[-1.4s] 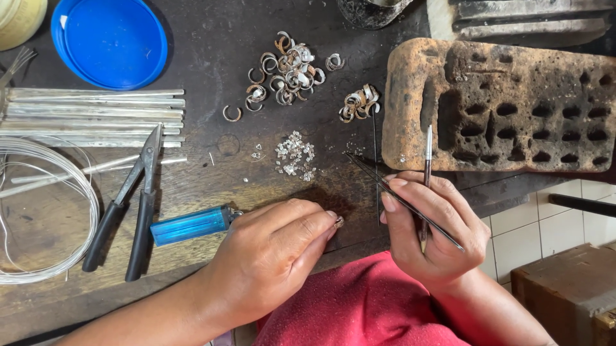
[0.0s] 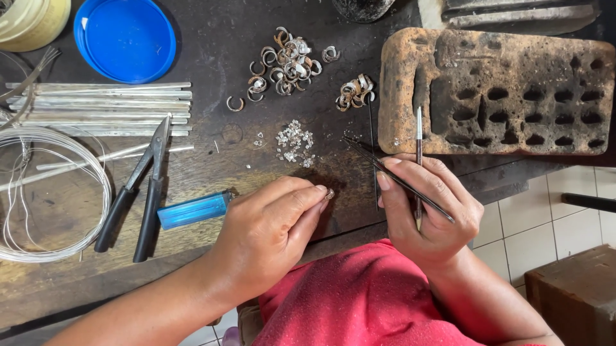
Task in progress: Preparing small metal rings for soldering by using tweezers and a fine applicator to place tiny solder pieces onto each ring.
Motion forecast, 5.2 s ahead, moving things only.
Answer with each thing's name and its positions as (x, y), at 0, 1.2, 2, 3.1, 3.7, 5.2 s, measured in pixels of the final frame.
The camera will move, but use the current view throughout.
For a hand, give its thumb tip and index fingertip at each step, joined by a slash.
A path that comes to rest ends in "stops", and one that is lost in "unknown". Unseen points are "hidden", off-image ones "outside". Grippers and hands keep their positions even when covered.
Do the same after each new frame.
dark metal tweezers: (400, 182) (455, 204) (446, 215) (416, 215) (419, 215) (423, 192)
fine brush with brown handle and white tip: (419, 168) (468, 187) (459, 194) (431, 192) (431, 190) (440, 174)
right hand: (388, 170)/(391, 165) (432, 199)/(438, 188) (424, 210)/(430, 204) (399, 215)/(403, 205) (402, 213)/(407, 203) (407, 184)/(413, 176)

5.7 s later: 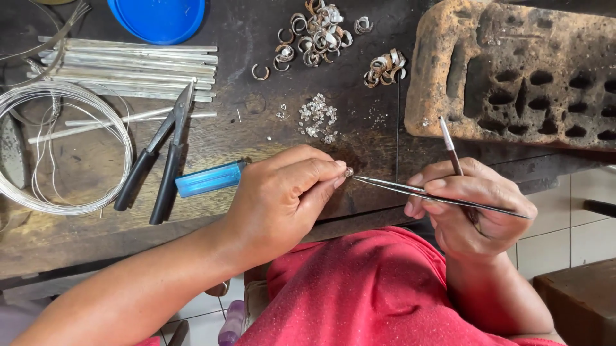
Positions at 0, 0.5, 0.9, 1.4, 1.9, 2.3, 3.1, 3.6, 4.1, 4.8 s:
dark metal tweezers: (441, 199) (436, 198) (438, 201) (437, 200) (439, 199) (391, 162) (380, 153) (384, 156) (381, 151) (437, 201)
fine brush with brown handle and white tip: (459, 174) (454, 173) (455, 175) (455, 175) (463, 174) (410, 145) (394, 137) (396, 136) (395, 135) (449, 180)
small open metal ring: (348, 172) (349, 172) (349, 172) (349, 171) (350, 189) (344, 204) (342, 206) (342, 201) (343, 204) (346, 181)
left hand: (344, 177)/(346, 172) (344, 177)/(344, 172) (344, 177)/(345, 172) (344, 177)/(345, 172) (346, 192)/(346, 195) (333, 203)/(341, 205) (330, 206)/(339, 209) (329, 200)/(337, 205) (331, 202)/(338, 210) (340, 186)/(343, 182)
right hand: (426, 197)/(432, 187) (419, 195)/(426, 185) (419, 199)/(427, 187) (419, 196)/(426, 187) (419, 195)/(431, 186) (374, 155)/(382, 147) (359, 143)/(364, 141) (363, 143)/(364, 138) (360, 141)/(362, 138) (417, 195)/(419, 191)

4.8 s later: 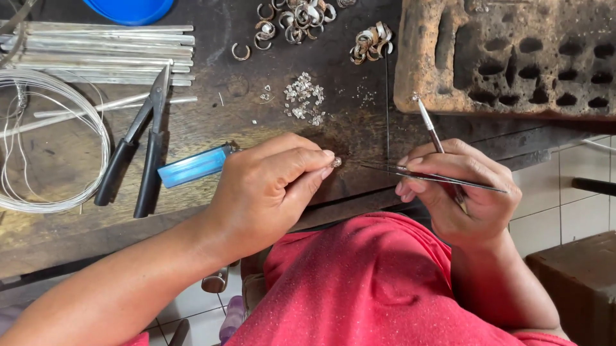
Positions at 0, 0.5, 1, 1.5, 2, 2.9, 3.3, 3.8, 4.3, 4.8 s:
dark metal tweezers: (430, 177) (431, 173) (443, 174) (429, 173) (427, 176) (436, 176) (431, 179) stops
fine brush with brown handle and white tip: (442, 155) (444, 151) (460, 149) (444, 146) (440, 146) (452, 148) (443, 149) stops
right hand: (409, 172)/(412, 169) (414, 167)/(415, 160) (425, 175)/(429, 166) (411, 171)/(417, 161) (408, 172)/(413, 162) (417, 180)/(424, 163) (408, 178)/(415, 168) stops

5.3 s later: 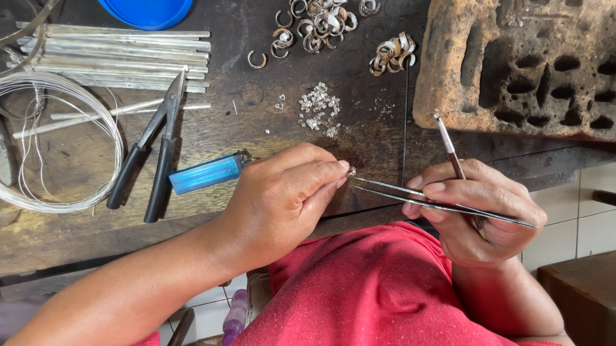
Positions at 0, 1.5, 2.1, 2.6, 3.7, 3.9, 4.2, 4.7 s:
dark metal tweezers: (444, 204) (373, 204) (362, 204) (586, 143) (531, 127) (533, 130) (531, 128) (527, 130)
fine brush with brown handle and white tip: (459, 173) (395, 177) (391, 177) outside (574, 107) stops
small open metal ring: (351, 171) (350, 185) (355, 187) (546, 128) (509, 118) stops
left hand: (344, 177)/(347, 169) (339, 191)/(344, 190) (335, 199)/(348, 175) (363, 200)/(360, 181) (363, 202)/(362, 185) stops
right hand: (419, 197)/(431, 188) (384, 196)/(362, 182) (383, 196)/(365, 186) (568, 141)/(579, 125) (534, 123)/(534, 114) (538, 122)/(535, 119) (537, 125)/(533, 116) (548, 128)/(534, 116)

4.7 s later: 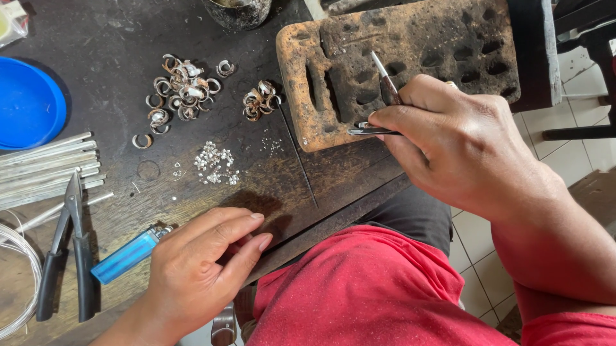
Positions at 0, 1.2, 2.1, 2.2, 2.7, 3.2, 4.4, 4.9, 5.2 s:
dark metal tweezers: (376, 131) (394, 126) (442, 220) (433, 235) (364, 276) (271, 243) (345, 192) stops
fine brush with brown handle and white tip: (400, 105) (428, 99) (443, 185) (419, 194) (358, 237) (458, 179) (410, 169) (392, 167) (391, 167)
left hand: (268, 235)/(261, 221) (267, 233)/(261, 221) (271, 239)/(259, 230) (276, 243)/(264, 232) (340, 254)/(326, 230) (309, 221)/(290, 213) (364, 172)/(353, 148) stops
right hand: (391, 124)/(375, 118) (408, 122)/(400, 111) (419, 230)/(424, 207) (390, 232)/(394, 216) (358, 265)/(335, 244) (421, 206)/(433, 184) (405, 181)/(392, 167) (386, 175)/(377, 161) (384, 174)/(375, 160)

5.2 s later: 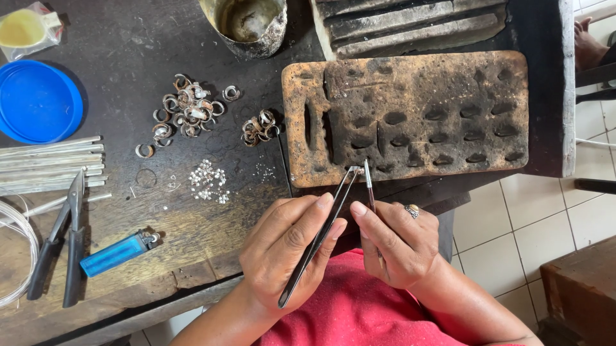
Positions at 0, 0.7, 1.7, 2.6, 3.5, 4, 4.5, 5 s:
dark metal tweezers: (316, 240) (318, 240) (320, 239) (318, 244) (267, 258) outside (275, 336) (511, 228)
fine brush with brown handle and white tip: (374, 215) (373, 215) (374, 213) (378, 214) (372, 259) (260, 237) (243, 225) (243, 225)
left hand: (339, 225)/(329, 201) (342, 223)/(332, 200) (344, 223)/(334, 200) (342, 232)/(332, 209) (296, 238)/(281, 217) outside (308, 323)/(296, 304) (272, 278)/(269, 262)
right hand: (368, 220)/(359, 206) (367, 218)/(359, 207) (369, 221)/(359, 206) (371, 223)/(365, 206) (382, 275)/(357, 258) (241, 272)/(257, 270) outside/(304, 312) (444, 219)/(460, 198)

